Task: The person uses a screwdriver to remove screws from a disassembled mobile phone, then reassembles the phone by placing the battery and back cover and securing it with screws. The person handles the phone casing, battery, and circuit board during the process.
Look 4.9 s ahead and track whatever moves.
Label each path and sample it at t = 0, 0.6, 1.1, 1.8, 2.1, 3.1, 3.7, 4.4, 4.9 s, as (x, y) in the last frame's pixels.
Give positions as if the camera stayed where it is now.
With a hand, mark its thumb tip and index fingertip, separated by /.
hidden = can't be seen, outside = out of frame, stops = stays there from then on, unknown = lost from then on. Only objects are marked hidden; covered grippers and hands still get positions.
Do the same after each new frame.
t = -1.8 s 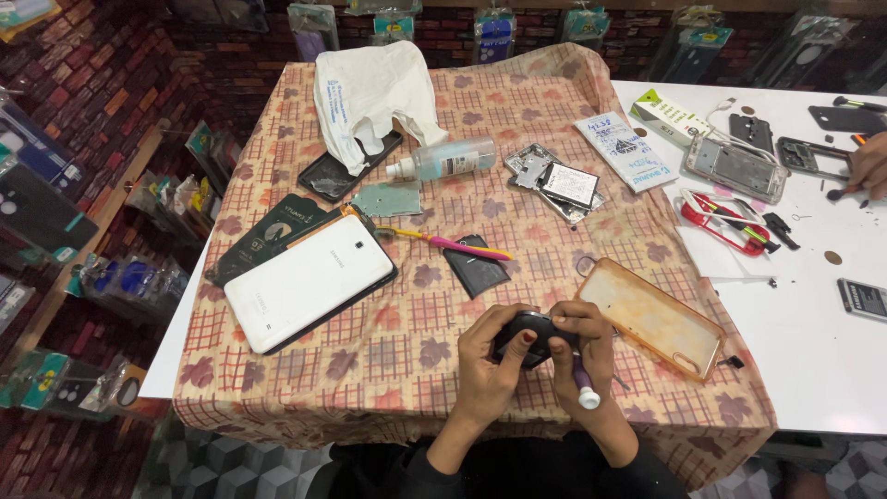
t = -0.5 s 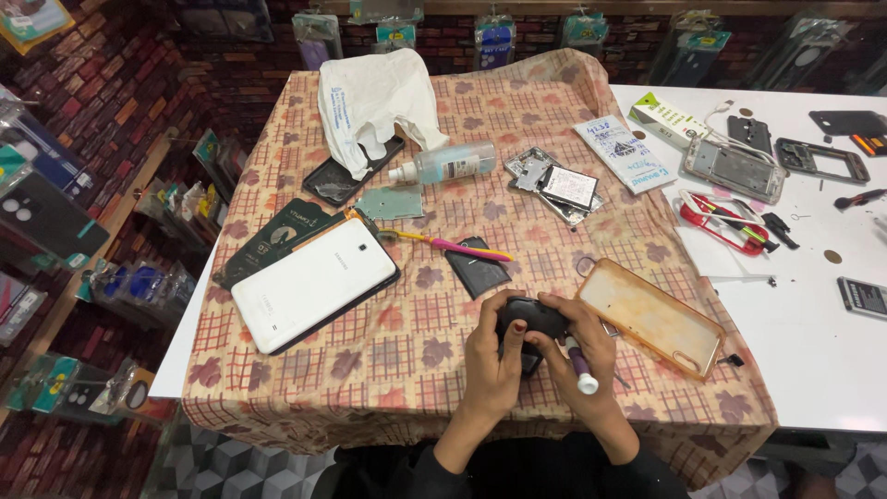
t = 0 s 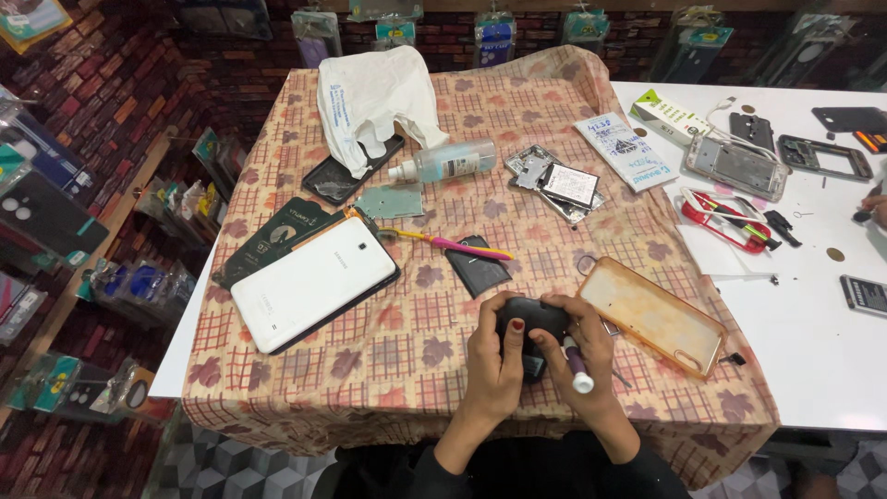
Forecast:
black mobile phone with open back: (532, 328) (533, 328) (533, 328) (532, 326) (533, 325) (530, 337) (530, 352) (535, 355) (537, 333)
purple and white screwdriver: (577, 365) (574, 365) (574, 364) (567, 366) (564, 363) (567, 385) (585, 395) (602, 382) (601, 356)
left hand: (519, 319)/(519, 297) (515, 318)/(518, 294) (516, 317)/(519, 294) (514, 318)/(519, 292) (512, 317)/(515, 285) (505, 332)/(510, 308) (512, 357)/(509, 330) (516, 354)/(518, 336) (525, 326)/(534, 315)
right hand: (532, 331)/(553, 300) (530, 331)/(545, 297) (531, 332)/(547, 298) (522, 337)/(550, 297) (524, 334)/(559, 296) (517, 358)/(551, 313) (532, 361)/(552, 332) (542, 366)/(558, 346) (544, 335)/(556, 305)

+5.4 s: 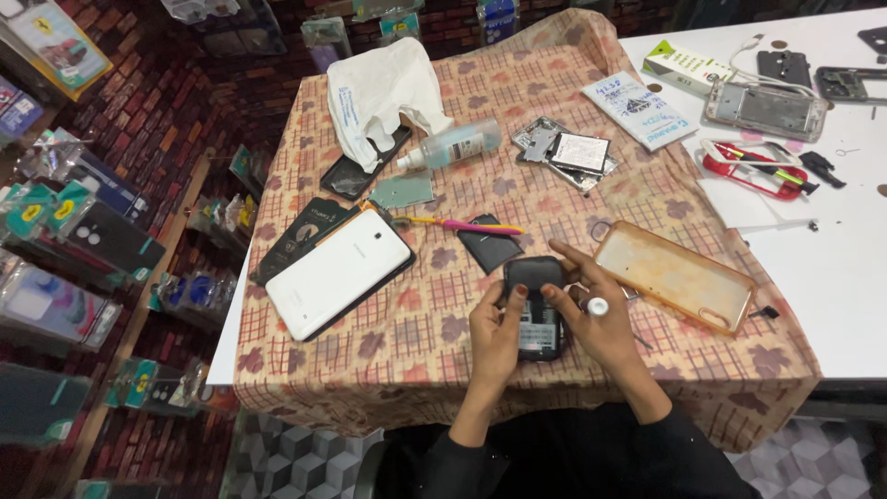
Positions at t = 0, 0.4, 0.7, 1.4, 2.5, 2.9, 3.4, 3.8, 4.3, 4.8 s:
black mobile phone with open back: (535, 308) (499, 307) (496, 301) (505, 299) (502, 293) (510, 293) (510, 295) (510, 297) stops
purple and white screwdriver: (585, 298) (608, 311) (571, 360) (554, 371) (550, 363) stops
left hand: (519, 290)/(530, 281) (468, 284)/(500, 268) (460, 283)/(493, 265) (468, 290)/(488, 270) (492, 295)/(483, 269) (501, 299)/(491, 269) (494, 297)/(494, 269) (498, 299)/(493, 272) (487, 315)/(434, 280) (580, 368)/(567, 332)
right hand: (543, 289)/(552, 244) (573, 281)/(561, 276) (531, 346)/(539, 308) (524, 363)/(549, 304) (527, 366)/(548, 289) (524, 344)/(556, 296) (523, 348)/(555, 298) (526, 357)/(551, 303) (523, 352)/(553, 302) (523, 345)/(551, 300)

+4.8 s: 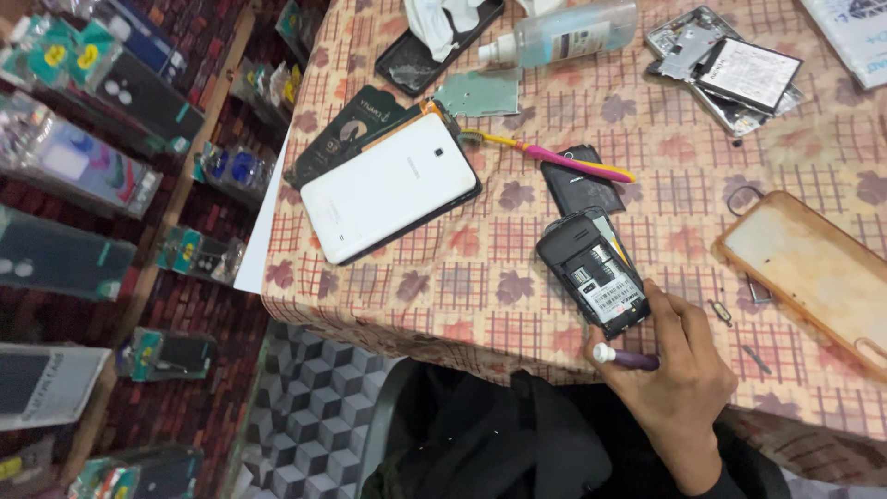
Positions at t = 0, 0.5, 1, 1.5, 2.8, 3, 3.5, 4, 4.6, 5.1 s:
black mobile phone with open back: (593, 274) (588, 271) (589, 270) (598, 269) (586, 289) (586, 290) (594, 290) (607, 313) stops
purple and white screwdriver: (631, 359) (626, 359) (628, 364) (626, 365) (628, 374) (627, 373) (646, 327) (875, 344) (864, 418) (880, 349)
left hand: (669, 382)/(670, 341) (679, 344)/(664, 326) (671, 339)/(663, 319) (559, 254)/(565, 207) (555, 253)/(549, 228) (560, 257)/(552, 229) (610, 303)/(624, 264) (616, 314)/(632, 286) (618, 314)/(639, 286) (634, 373)/(643, 287)
right hand: (596, 328)/(651, 285) (588, 333)/(647, 283) (587, 334)/(646, 289) (580, 336)/(648, 293) (586, 356)/(634, 300) (581, 358)/(629, 304) (637, 376)/(661, 321) (834, 353)/outside (804, 403)/(863, 373) (795, 336)/outside

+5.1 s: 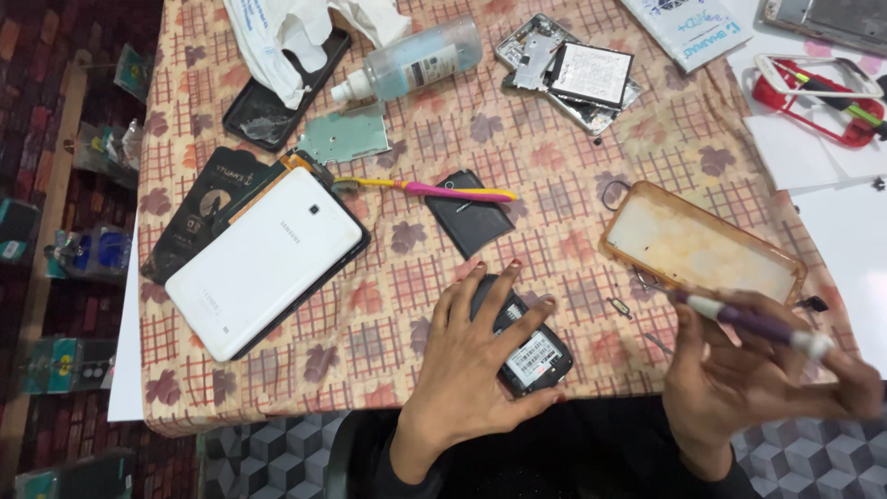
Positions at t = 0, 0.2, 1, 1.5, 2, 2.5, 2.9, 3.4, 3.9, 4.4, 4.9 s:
purple and white screwdriver: (748, 322) (732, 329) (722, 326) (679, 363) (670, 363) (633, 353) (608, 352) (631, 339) (656, 355) (588, 344) (582, 331)
right hand: (684, 319)/(794, 357) (677, 309)/(780, 346) (666, 318)/(778, 341) (635, 362)/(749, 364) (620, 362)/(728, 355) (591, 362)/(676, 351) (598, 374)/(632, 349) (586, 346)/(682, 324) (630, 359)/(719, 340) (564, 362)/(613, 338) (580, 356)/(595, 327)

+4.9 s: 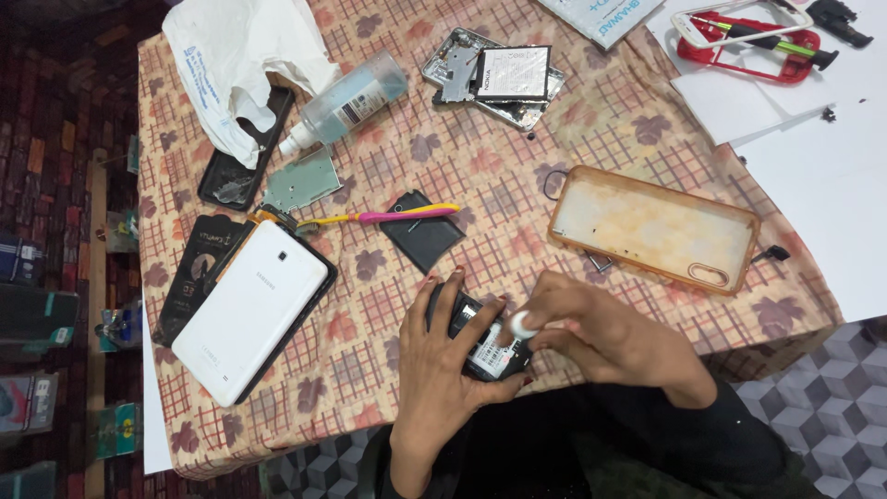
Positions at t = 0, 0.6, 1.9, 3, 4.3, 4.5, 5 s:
purple and white screwdriver: (523, 327) (539, 318) (584, 301) (668, 219) (553, 333) (556, 337) (556, 343)
left hand: (525, 380)/(498, 303) (525, 378)/(496, 303) (513, 403)/(484, 320) (533, 407)/(499, 310) (486, 387)/(475, 308) stops
right hand: (532, 350)/(524, 323) (548, 347)/(568, 317) (578, 339)/(561, 317) (640, 255)/(631, 226) (515, 394)/(524, 325) (515, 395)/(529, 329) (518, 398)/(530, 338)

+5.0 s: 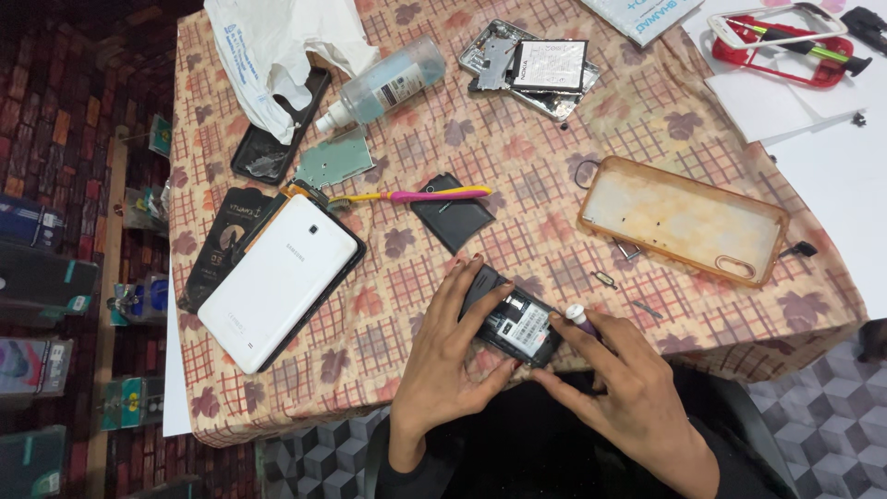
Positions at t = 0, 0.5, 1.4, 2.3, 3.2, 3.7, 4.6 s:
left hand: (513, 366)/(506, 286) (513, 367)/(506, 287) (528, 376)/(517, 297) (511, 349)/(530, 311) (523, 357)/(539, 301) stops
right hand: (542, 378)/(559, 318) (545, 376)/(553, 312) (558, 360)/(552, 315) (555, 353)/(556, 313) (549, 370)/(551, 323) stops

